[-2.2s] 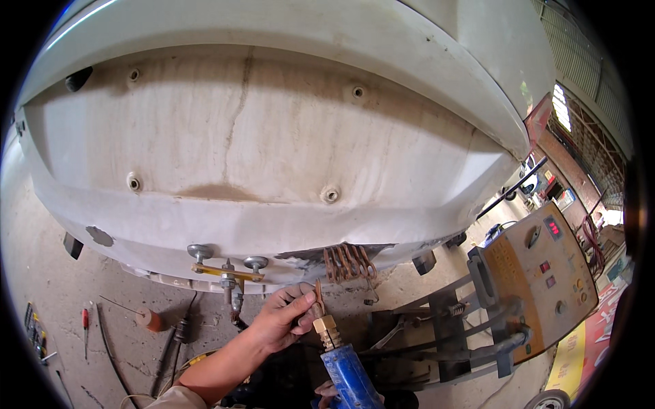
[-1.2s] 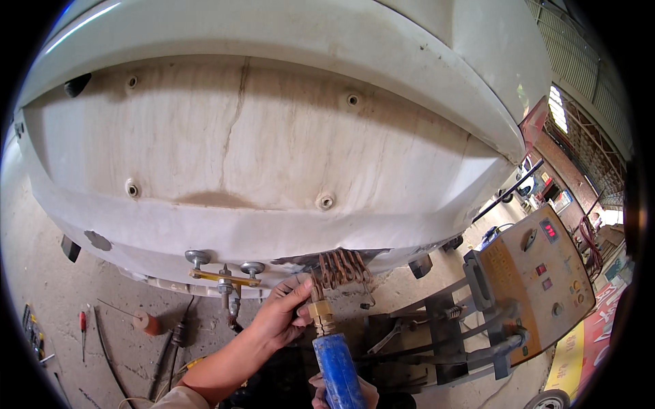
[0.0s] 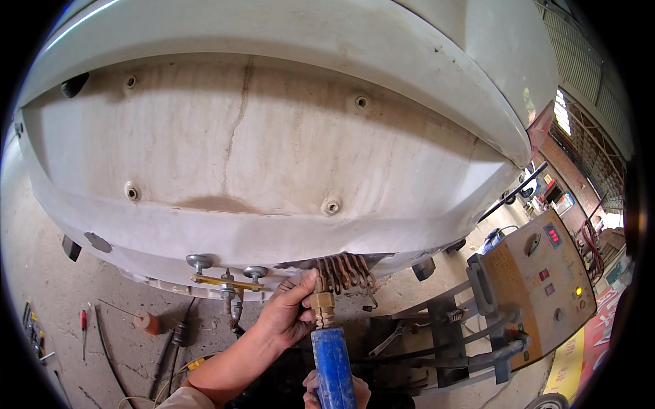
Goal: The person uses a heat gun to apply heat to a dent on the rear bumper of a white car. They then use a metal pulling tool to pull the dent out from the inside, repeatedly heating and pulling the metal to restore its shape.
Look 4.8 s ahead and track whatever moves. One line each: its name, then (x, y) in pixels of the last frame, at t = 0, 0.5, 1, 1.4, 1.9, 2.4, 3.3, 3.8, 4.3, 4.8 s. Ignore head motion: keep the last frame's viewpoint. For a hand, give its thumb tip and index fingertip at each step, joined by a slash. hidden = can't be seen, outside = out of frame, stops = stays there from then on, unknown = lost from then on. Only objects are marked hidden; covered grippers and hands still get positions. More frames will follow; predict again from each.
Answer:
blue spot-welding gun: (332, 362) (331, 368) (345, 387) (351, 389) (352, 394) (352, 391) (319, 366) (319, 366) (313, 365) (314, 365)
copper pull ring: hidden hidden hidden (327, 337) (330, 327) (329, 333) (313, 277) stops
left hand: (312, 273)/(322, 276) (310, 282)/(324, 286) (306, 335)/(318, 341) (319, 334)/(327, 330) (318, 321)/(324, 329) (321, 325)/(333, 329) (300, 270)/(312, 281) (303, 268)/(315, 279) (301, 269)/(312, 279) (301, 273)/(314, 284)
right hand: (333, 370)/(318, 383) (327, 386)/(314, 381) (357, 396)/(320, 399) outside (346, 408)/outside outside/(332, 406) (302, 391)/(307, 377) (297, 394)/(307, 377) (293, 399)/(303, 379) (297, 394)/(306, 380)

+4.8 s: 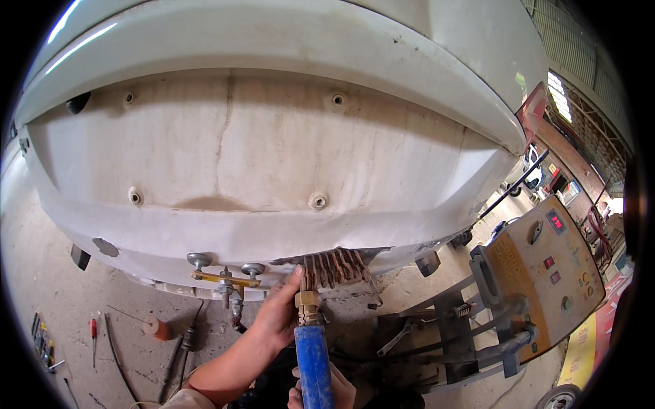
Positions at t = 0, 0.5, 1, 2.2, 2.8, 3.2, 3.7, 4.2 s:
blue spot-welding gun: (312, 361) (326, 389) (324, 391) outside (361, 407) (371, 393) (374, 362) (383, 349)
copper pull ring: hidden hidden hidden (348, 352) (358, 352) (358, 329) (361, 285) (360, 266)
left hand: (297, 270)/(312, 281) (239, 373)/(234, 368) (237, 374)/(234, 371) (343, 353)/(346, 349) (348, 348)/(353, 345) (352, 330)/(351, 320) (351, 288)/(357, 281) (349, 280)/(355, 263)
right hand: (296, 390)/(305, 375) (338, 403)/(320, 405) (340, 405)/(315, 407) outside outside (389, 403)/(366, 402) (379, 368)/(366, 368) (369, 369)/(370, 357)

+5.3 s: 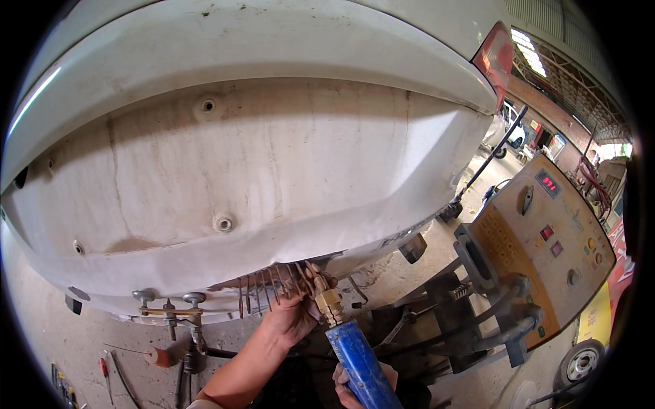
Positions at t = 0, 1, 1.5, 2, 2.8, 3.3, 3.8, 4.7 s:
blue spot-welding gun: (356, 358) (357, 364) (410, 396) outside hidden hidden outside hidden
left hand: (305, 291)/(313, 269) (303, 286)/(313, 267) (273, 291)/(297, 289) (309, 275)/(315, 273) (279, 237)/(287, 238) (277, 248)/(283, 251) (293, 296)/(302, 288) (220, 376)/(221, 376)
right hand: (354, 370)/(346, 375) (359, 359)/(339, 368) (416, 399)/(392, 393) outside/(417, 404) unknown

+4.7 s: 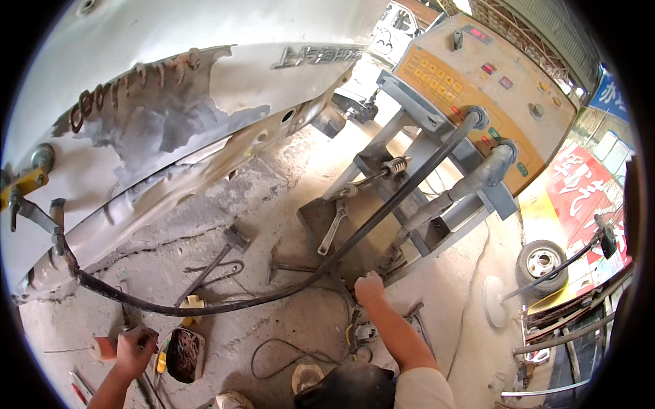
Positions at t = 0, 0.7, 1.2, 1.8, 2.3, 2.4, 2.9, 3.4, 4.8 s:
long thin steel rod: hidden hidden hidden (281, 253) (269, 229) (265, 226) (306, 164) (306, 136) (271, 66)
left hand: (153, 339)/(154, 340) (164, 365)/(163, 364) (181, 367)/(179, 365) (243, 320)/(227, 309) (222, 330)/(218, 333) (222, 328)/(219, 332) (242, 349)/(234, 337) (100, 150)/(91, 95) (154, 111)/(154, 56)
right hand: (361, 290)/(363, 285) (356, 285)/(356, 285) (357, 275)/(360, 273) (295, 220)/(283, 231) (270, 228)/(252, 238) (268, 239)/(260, 218) (307, 195)/(304, 178) (331, 80)/(317, 100) (331, 48)/(312, 53)

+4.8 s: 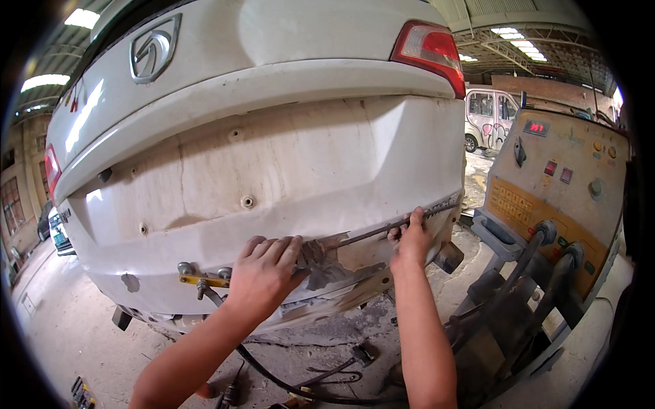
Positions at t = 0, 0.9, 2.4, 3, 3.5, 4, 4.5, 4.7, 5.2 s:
long thin steel rod: (381, 230) (373, 229) (344, 243) (330, 248) (308, 256) (320, 252) (339, 252) stops
left hand: (301, 269)/(299, 241) (316, 264)/(321, 240) (272, 273)/(264, 252) (270, 275)/(269, 253) (269, 275)/(268, 254) (188, 365)/(181, 353) outside outside outside
right hand: (421, 208)/(409, 215) (411, 207)/(395, 217) (388, 221)/(376, 231) (380, 221)/(370, 235) (363, 230)/(352, 241) (390, 228)/(379, 233) (421, 266)/(412, 266) (418, 278)/(411, 279) (386, 306)/(380, 315)

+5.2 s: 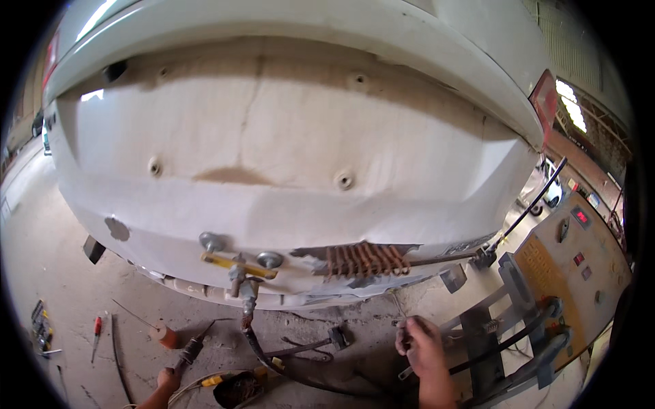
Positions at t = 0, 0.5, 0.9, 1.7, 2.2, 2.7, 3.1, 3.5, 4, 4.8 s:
slide hammer with hook: (190, 353) outside outside outside outside outside outside outside outside outside
right hand: (412, 320)/(402, 326) outside outside (359, 374)/(353, 388) (367, 390)/(360, 400) unknown

